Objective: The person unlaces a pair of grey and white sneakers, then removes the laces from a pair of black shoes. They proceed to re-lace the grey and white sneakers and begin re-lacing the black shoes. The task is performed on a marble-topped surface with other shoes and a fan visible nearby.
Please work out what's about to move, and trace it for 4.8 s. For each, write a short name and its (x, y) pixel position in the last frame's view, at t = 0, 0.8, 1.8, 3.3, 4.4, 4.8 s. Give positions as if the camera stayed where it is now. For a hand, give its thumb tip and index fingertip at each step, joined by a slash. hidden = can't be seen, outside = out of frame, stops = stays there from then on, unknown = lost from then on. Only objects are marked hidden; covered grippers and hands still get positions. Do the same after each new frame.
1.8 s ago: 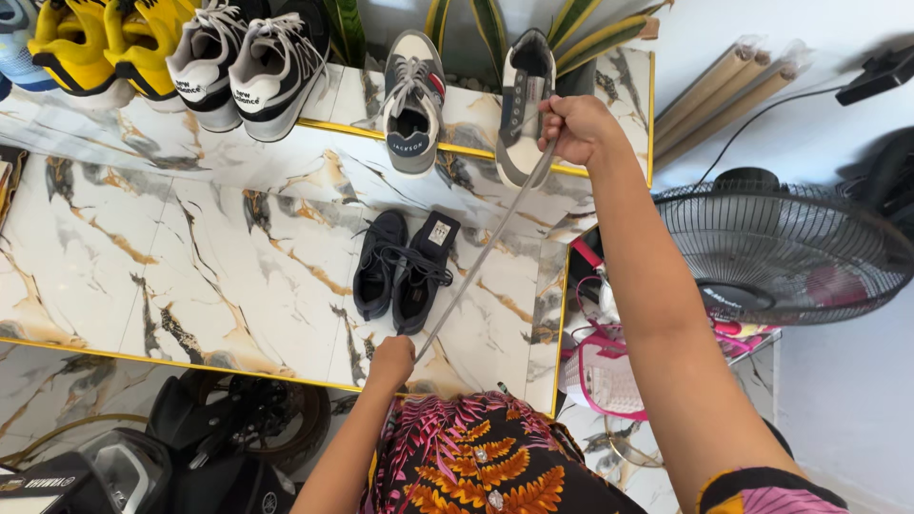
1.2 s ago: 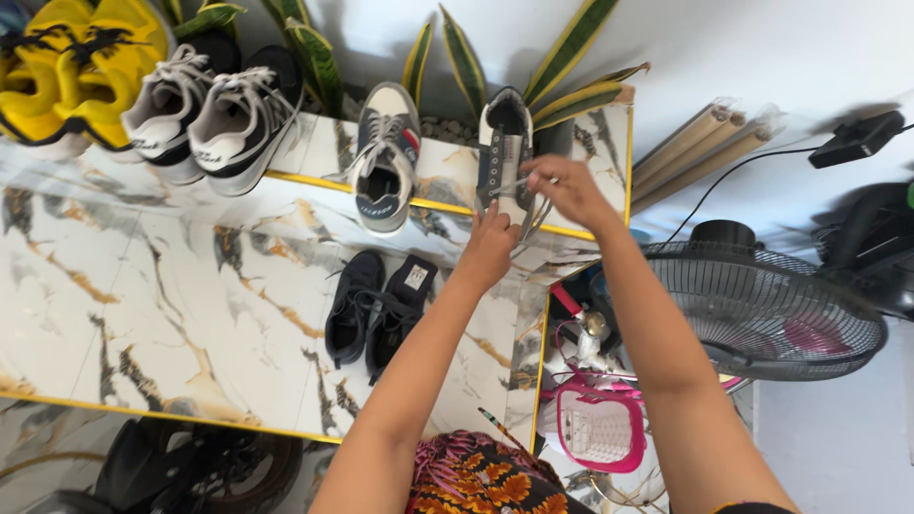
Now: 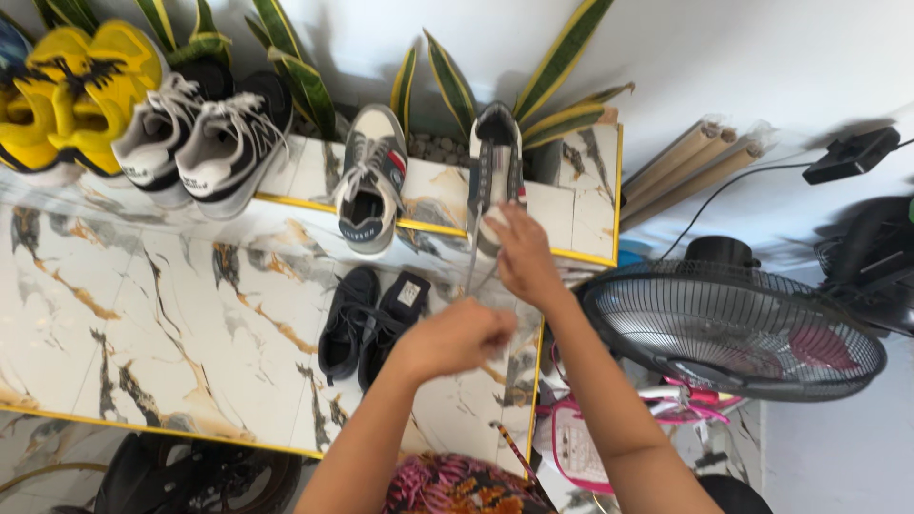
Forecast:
grey and white sneaker: (496, 174) (503, 176) (497, 196) (495, 183) stops
grey shoelace: (474, 260) (506, 235) (484, 217) (541, 171) (491, 215) (490, 226)
left hand: (498, 349)/(501, 347) (504, 256)/(499, 248) (476, 213)/(474, 194) (477, 173)/(478, 169) (476, 188)/(473, 131) (494, 202)/(499, 170)
right hand: (499, 260)/(488, 221) (513, 262)/(508, 246) (494, 211)/(493, 207) (784, 145)/(788, 149) (512, 233)/(513, 222) (499, 201)/(500, 207)

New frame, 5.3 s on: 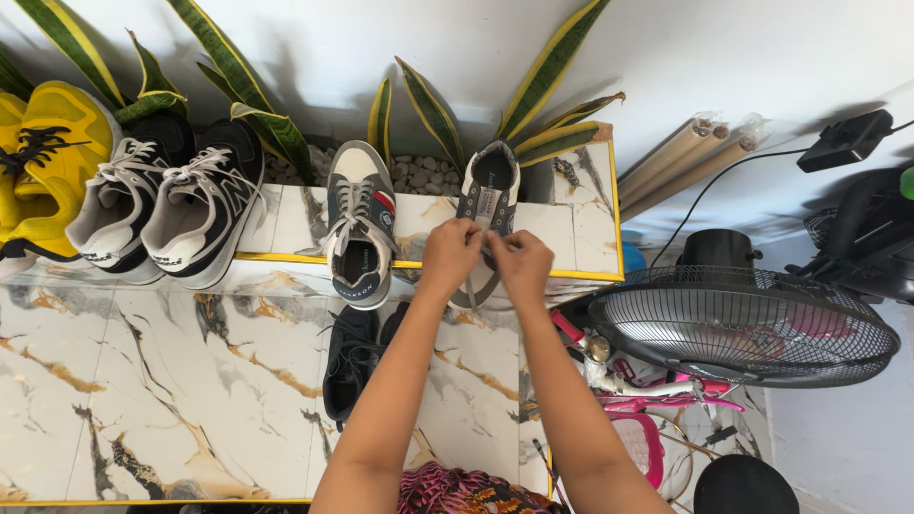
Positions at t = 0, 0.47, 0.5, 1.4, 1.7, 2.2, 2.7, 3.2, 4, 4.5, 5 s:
grey shoelace: (481, 268) (486, 265) (486, 265) (496, 258) (512, 257) (510, 242) (470, 247) (433, 235) (436, 257) (466, 246) (444, 235)
left hand: (478, 232)/(476, 231) (483, 237)/(482, 236) (484, 237)/(483, 237) (486, 244)/(489, 233) (507, 287)/(526, 235) (480, 293)/(475, 269) (454, 242)/(452, 236) (313, 151)/(300, 136) (406, 218)/(405, 187) (444, 194)/(439, 178) (405, 156)/(399, 135)
right hand: (490, 234)/(504, 243) (501, 237)/(502, 242) (501, 237)/(501, 242) (528, 241)/(529, 239) (573, 268)/(576, 266) (719, 273)/(722, 275) (484, 251)/(479, 237) (478, 252)/(471, 241) (479, 252)/(478, 230) (420, 275)/(427, 252) (414, 271)/(441, 232)

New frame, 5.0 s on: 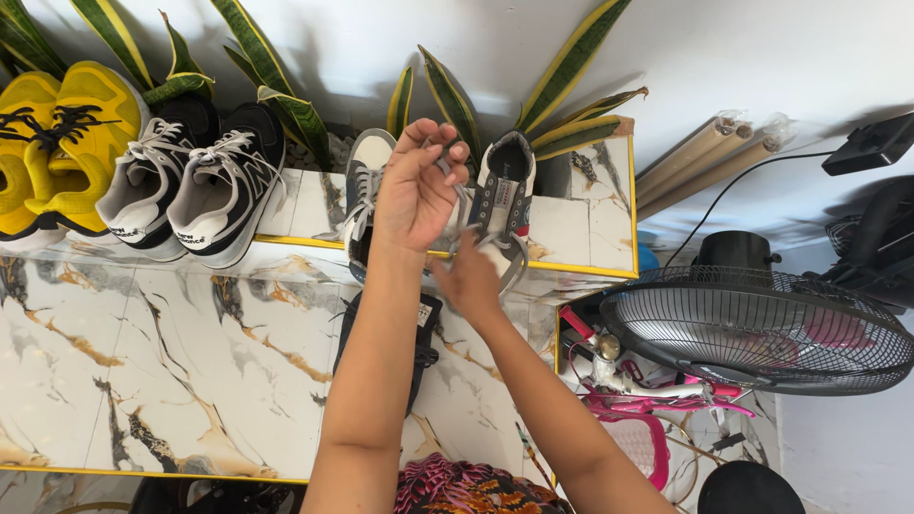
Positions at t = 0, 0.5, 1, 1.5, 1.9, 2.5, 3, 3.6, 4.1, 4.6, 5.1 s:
grey shoelace: (468, 228) (480, 243) (531, 241) (529, 237) (549, 245) (554, 244) (552, 242) (513, 232) (490, 236) (485, 236) (468, 268)
left hand: (435, 148)/(430, 126) (473, 203)/(466, 195) (480, 231)/(470, 234) (484, 225)/(469, 221) (483, 232)/(476, 220) (486, 234)/(478, 223) (485, 228)/(484, 226) (504, 260)/(492, 210) (491, 258)/(487, 211) (448, 225)/(440, 191) (418, 251)/(415, 237)
right hand: (432, 265)/(461, 226) (516, 243)/(527, 238) (669, 253)/(673, 260) (532, 255)/(533, 252) (499, 229)/(498, 222) (494, 226)/(493, 223) (488, 232)/(486, 219) (556, 197)/(565, 173) (470, 277)/(473, 273) (487, 294)/(507, 254) (522, 298)/(521, 296)

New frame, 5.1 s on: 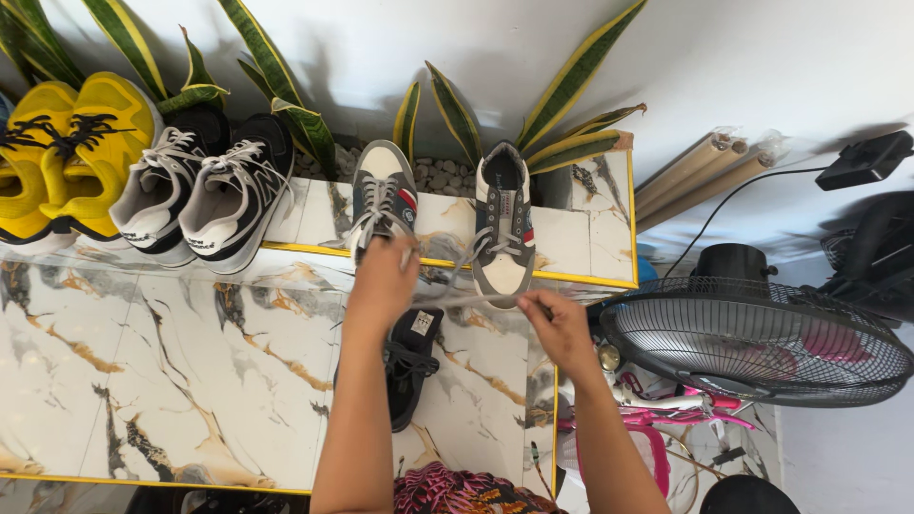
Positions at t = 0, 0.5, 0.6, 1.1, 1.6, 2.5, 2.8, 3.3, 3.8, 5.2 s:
grey shoelace: (466, 271) (464, 251) (460, 257) (472, 241) (475, 251) (506, 243) (515, 239) (514, 242) (529, 232) (506, 238)
left hand: (417, 254)/(414, 242) (482, 267)/(479, 260) (447, 254)/(450, 247) (395, 217)/(400, 212) (493, 307)/(494, 299) (500, 229)/(502, 222) (506, 225)/(507, 224) (511, 231)/(512, 228) (482, 222)/(470, 209) (487, 228)/(480, 221)
right hand: (520, 301)/(518, 299) (474, 277)/(475, 262) (481, 257)/(469, 244) (485, 233)/(480, 219) (464, 170)/(467, 155) (517, 223)/(525, 220) (527, 226)/(539, 218) (527, 231)/(536, 221) (720, 264)/(741, 264) (526, 237)/(533, 228)

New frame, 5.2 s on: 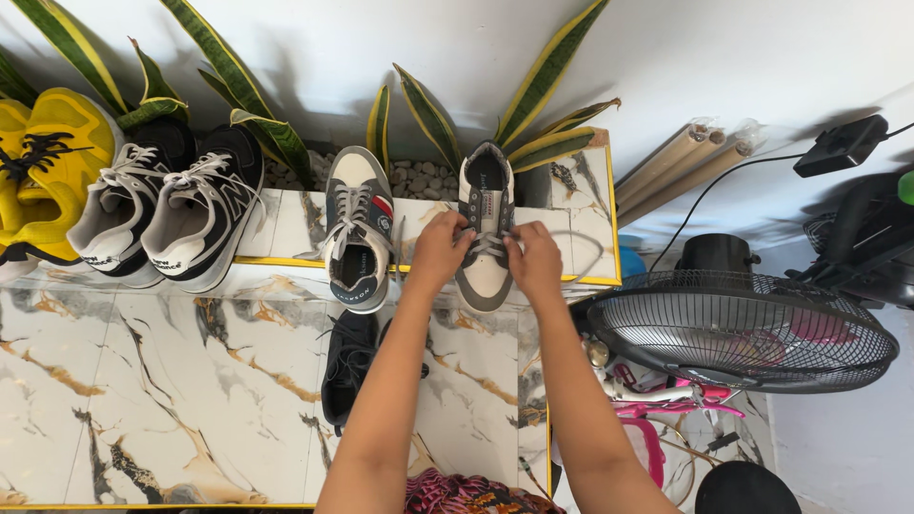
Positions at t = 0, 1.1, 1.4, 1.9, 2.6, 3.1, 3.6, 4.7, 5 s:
grey shoelace: (491, 244) (533, 245) (533, 245) (480, 246) (471, 243) (511, 223) (474, 242) (471, 245) (460, 240)
left hand: (471, 235)/(464, 229) (474, 233)/(466, 226) (474, 234)/(466, 226) (474, 236)/(464, 226) (459, 219)/(457, 216) (442, 200)/(447, 223) (462, 257)/(455, 252) (436, 259)/(430, 250) (458, 237)/(463, 219)
right hand: (512, 243)/(518, 234) (482, 230)/(479, 229) (483, 232)/(481, 230) (482, 232)/(481, 228) (470, 224)/(467, 214) (797, 209)/(791, 215) (489, 255)/(489, 249) (482, 213)/(483, 209) (458, 245)/(476, 184)

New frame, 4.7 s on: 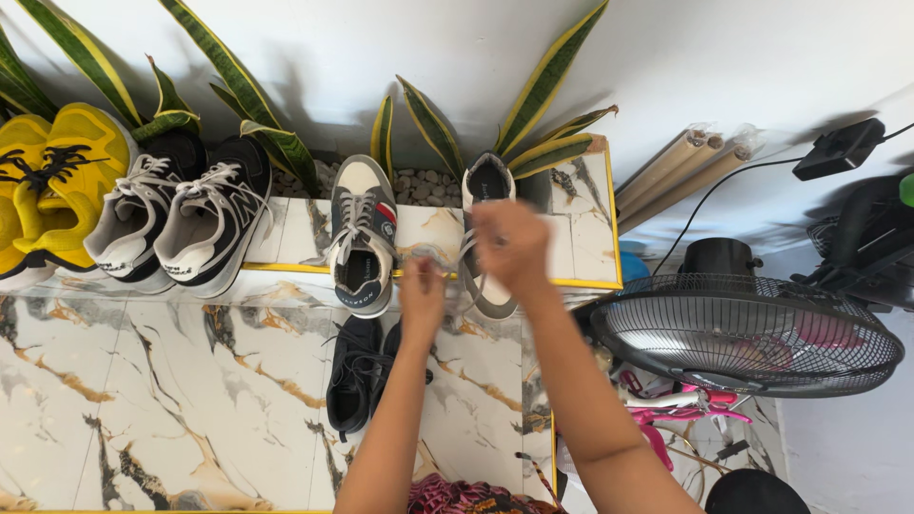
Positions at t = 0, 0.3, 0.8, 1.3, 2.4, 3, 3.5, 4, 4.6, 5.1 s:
grey shoelace: (467, 248) (455, 243) (488, 254) (494, 241) (515, 238) (491, 243) (490, 252) (478, 247) stops
left hand: (433, 263)/(427, 255) (454, 240)/(458, 223) (481, 251)/(481, 244) (496, 228)/(492, 227) (484, 233)/(497, 219) (455, 248)/(451, 245) (478, 229)/(464, 224) (474, 232)/(463, 227) (472, 233)/(463, 228) (448, 209)/(443, 209)
right hand: (476, 216)/(477, 213) (453, 248)/(469, 189) (502, 252)/(499, 249) (498, 233)/(511, 235) (692, 240)/(698, 237) (558, 228)/(561, 228) (504, 227)/(499, 216) (483, 230)/(482, 227) (481, 230)/(477, 229) (480, 228)/(475, 210)

